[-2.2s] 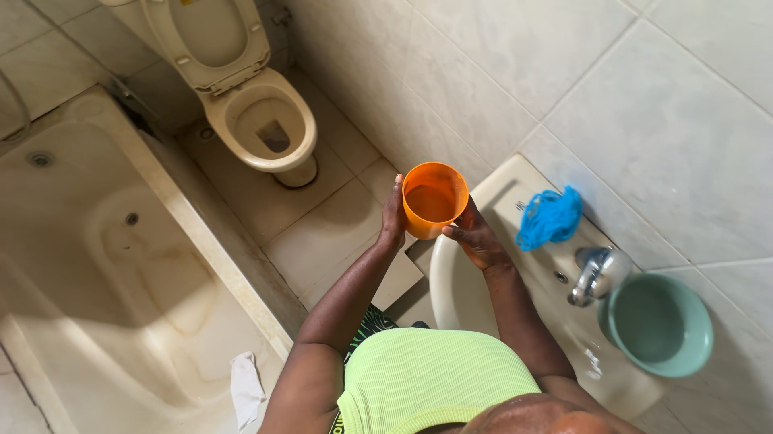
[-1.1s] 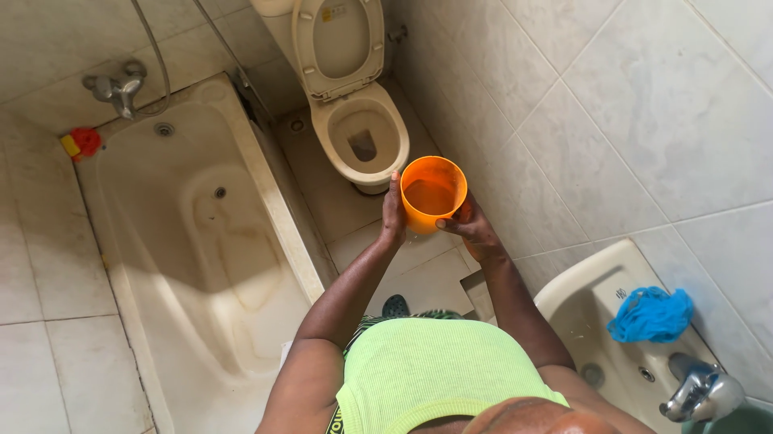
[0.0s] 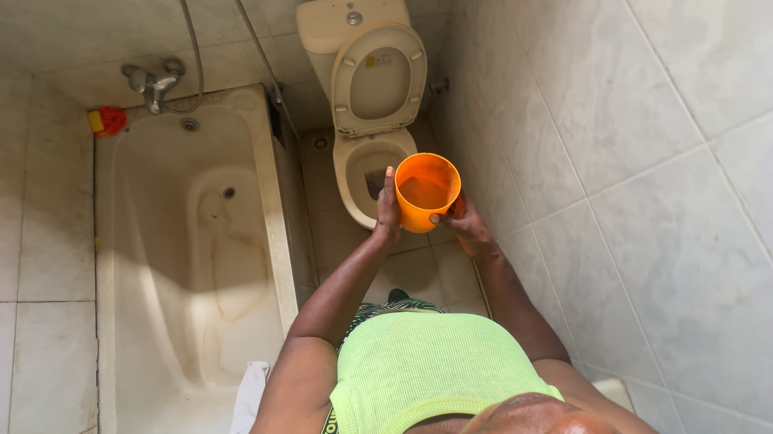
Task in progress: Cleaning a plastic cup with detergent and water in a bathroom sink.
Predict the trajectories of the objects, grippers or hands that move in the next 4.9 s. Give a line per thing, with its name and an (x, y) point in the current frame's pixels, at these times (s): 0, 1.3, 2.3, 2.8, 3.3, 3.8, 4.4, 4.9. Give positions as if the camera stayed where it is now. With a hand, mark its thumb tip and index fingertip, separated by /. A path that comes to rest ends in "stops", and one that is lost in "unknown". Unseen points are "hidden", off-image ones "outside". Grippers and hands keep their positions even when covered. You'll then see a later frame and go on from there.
orange plastic cup: (426, 190) (360, 156) (360, 155) (364, 154) (362, 146) (361, 123) (375, 125) (394, 121)
left hand: (387, 171)/(413, 175) (335, 135)/(346, 140) (341, 129)/(336, 132) (343, 126)/(342, 136) (340, 122)/(343, 127) (335, 111)/(352, 111) (345, 102)/(371, 105) (368, 96)/(391, 103)
right hand: (434, 218)/(436, 180) (361, 145)/(366, 140) (367, 133)/(370, 146) (377, 127)/(372, 144) (371, 125)/(373, 133) (379, 123)/(372, 106) (384, 128)/(382, 111) (410, 123)/(407, 113)

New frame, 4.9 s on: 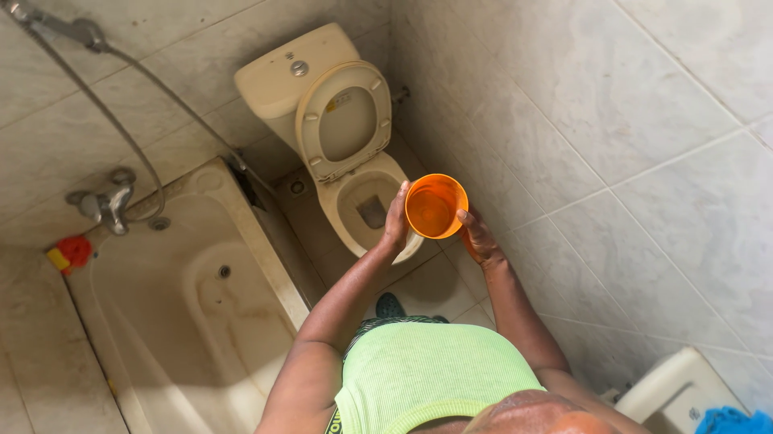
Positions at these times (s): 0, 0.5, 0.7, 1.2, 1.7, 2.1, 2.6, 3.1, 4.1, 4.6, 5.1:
orange plastic cup: (436, 206) (459, 188) (470, 188) (517, 191) (574, 191) (596, 197) (648, 208) (688, 241) (720, 326) outside outside
left hand: (402, 185)/(424, 183) (427, 165)/(448, 169) (440, 162)/(461, 169) (487, 163)/(505, 172) (545, 160)/(561, 171) (568, 164)/(580, 176) (627, 168)/(636, 183) (679, 194)/(682, 217) (728, 276)/(724, 306) outside outside
right hand: (461, 212)/(446, 194) (489, 189)/(471, 173) (502, 189)/(485, 176) (557, 193)/(538, 177) (624, 198)/(594, 181) (647, 204)/(617, 188) (700, 226)/(674, 205) (741, 270)/(719, 248) (766, 367)/(753, 340) outside outside

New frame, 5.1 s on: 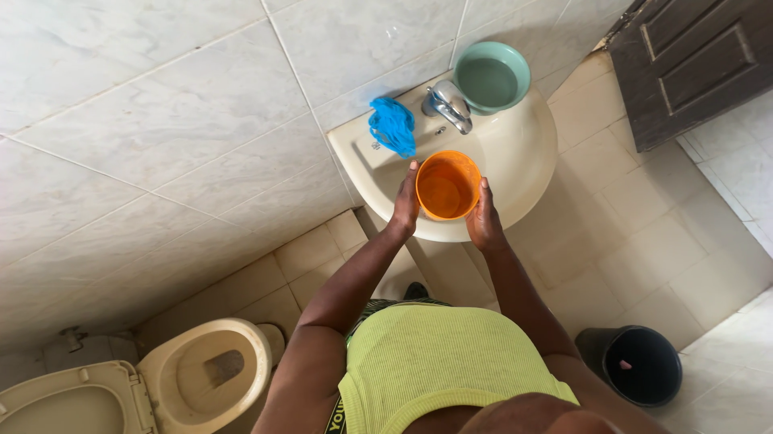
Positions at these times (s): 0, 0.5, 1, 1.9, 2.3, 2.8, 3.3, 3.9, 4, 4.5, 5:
orange plastic cup: (448, 186) (467, 170) (484, 178) (512, 205) (475, 206) (435, 187) (410, 216) (403, 215) (403, 216) (401, 209) (402, 194)
left hand: (411, 163)/(431, 164) (435, 143)/(452, 146) (455, 149)/(471, 155) (487, 178)/(502, 184) (443, 187)/(459, 184) (400, 175)/(414, 169) (374, 208)/(387, 200) (366, 210)/(381, 199) (368, 211)/(382, 201) (365, 206)/(379, 197) (369, 186)/(375, 182)
right hand: (487, 179)/(459, 169) (503, 166)/(478, 158) (518, 175)/(494, 173) (549, 205)/(527, 198) (505, 199)/(490, 193) (464, 174)/(448, 168) (435, 200)/(419, 196) (426, 200)/(410, 195) (426, 201)/(411, 197) (422, 193)/(407, 187) (408, 184)/(408, 165)

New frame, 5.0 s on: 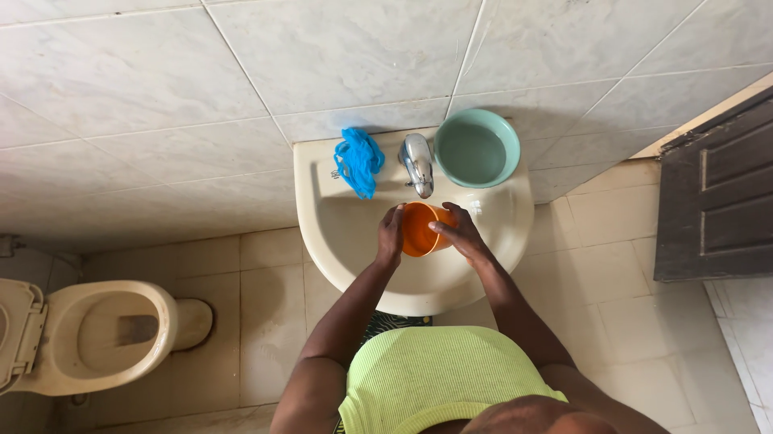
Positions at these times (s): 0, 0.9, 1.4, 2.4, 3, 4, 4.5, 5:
orange plastic cup: (425, 229) (430, 221) (426, 220) (392, 225) (394, 223) (395, 215) stops
left hand: (399, 207)/(407, 205) (401, 207)/(396, 202) (396, 209)/(394, 205) (371, 206)/(365, 199) (357, 208)/(364, 201) (375, 208)/(376, 208) (369, 214)/(366, 206) (368, 215)/(367, 209)
right hand: (433, 223)/(445, 204) (415, 232)/(439, 199) (408, 231)/(432, 201) (409, 213)/(403, 211) (416, 212)/(408, 211) (419, 203)/(406, 205) (423, 207)/(416, 209) (425, 196)/(419, 200)

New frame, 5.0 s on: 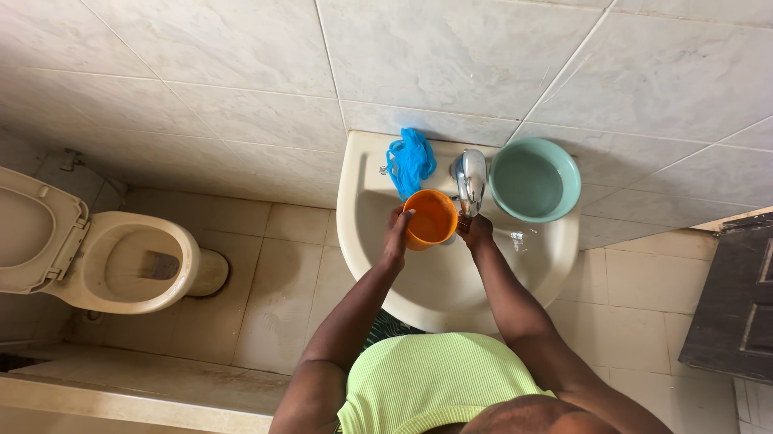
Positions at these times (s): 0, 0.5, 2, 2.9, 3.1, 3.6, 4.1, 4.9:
orange plastic cup: (430, 219) (431, 220) (427, 220) (425, 219) (425, 219) (429, 217) (426, 227) (344, 256)
left hand: (410, 211)/(410, 205) (413, 212)/(410, 205) (415, 213)/(410, 206) (405, 211)/(405, 205) (404, 213)/(403, 207) (405, 213)/(410, 210) (388, 224)/(401, 215) (300, 265)/(320, 247)
right hand: (468, 208)/(461, 211) (468, 216)/(465, 220) (451, 198)/(446, 204) (451, 208)/(447, 204) (455, 206)/(456, 199) (454, 218)/(442, 210) (449, 231)/(442, 216) (363, 259)/(355, 242)

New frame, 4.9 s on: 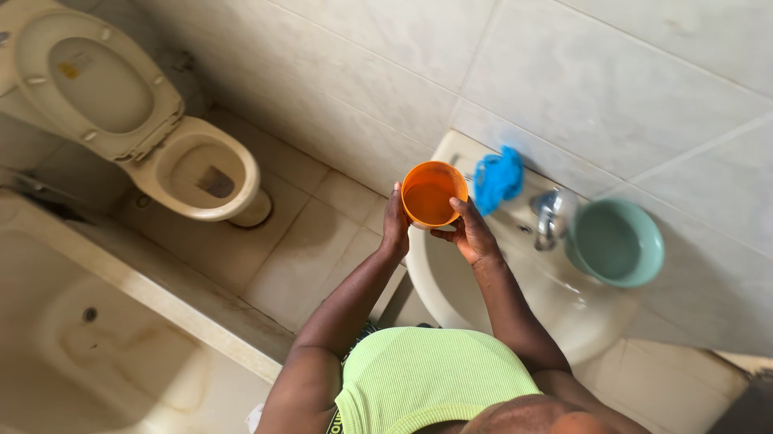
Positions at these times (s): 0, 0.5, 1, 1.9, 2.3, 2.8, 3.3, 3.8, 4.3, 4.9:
orange plastic cup: (434, 195) (342, 189) (267, 193) (255, 203) (267, 203) (256, 194) (222, 188) (207, 179) (204, 185) (200, 185)
left hand: (394, 186)/(414, 183) (298, 191)/(324, 182) (225, 201)/(254, 189) (212, 215)/(240, 201) (227, 212)/(253, 203) (216, 206)/(241, 195) (183, 196)/(207, 185) (171, 181)/(195, 172) (171, 186)/(192, 178) (163, 184)/(196, 178)
right hand: (455, 200)/(447, 189) (356, 189)/(350, 180) (273, 191)/(274, 184) (264, 198)/(259, 197) (281, 196)/(273, 197) (271, 183)/(262, 188) (230, 191)/(234, 184) (200, 196)/(206, 163) (192, 190)/(197, 168) (181, 182)/(189, 169)

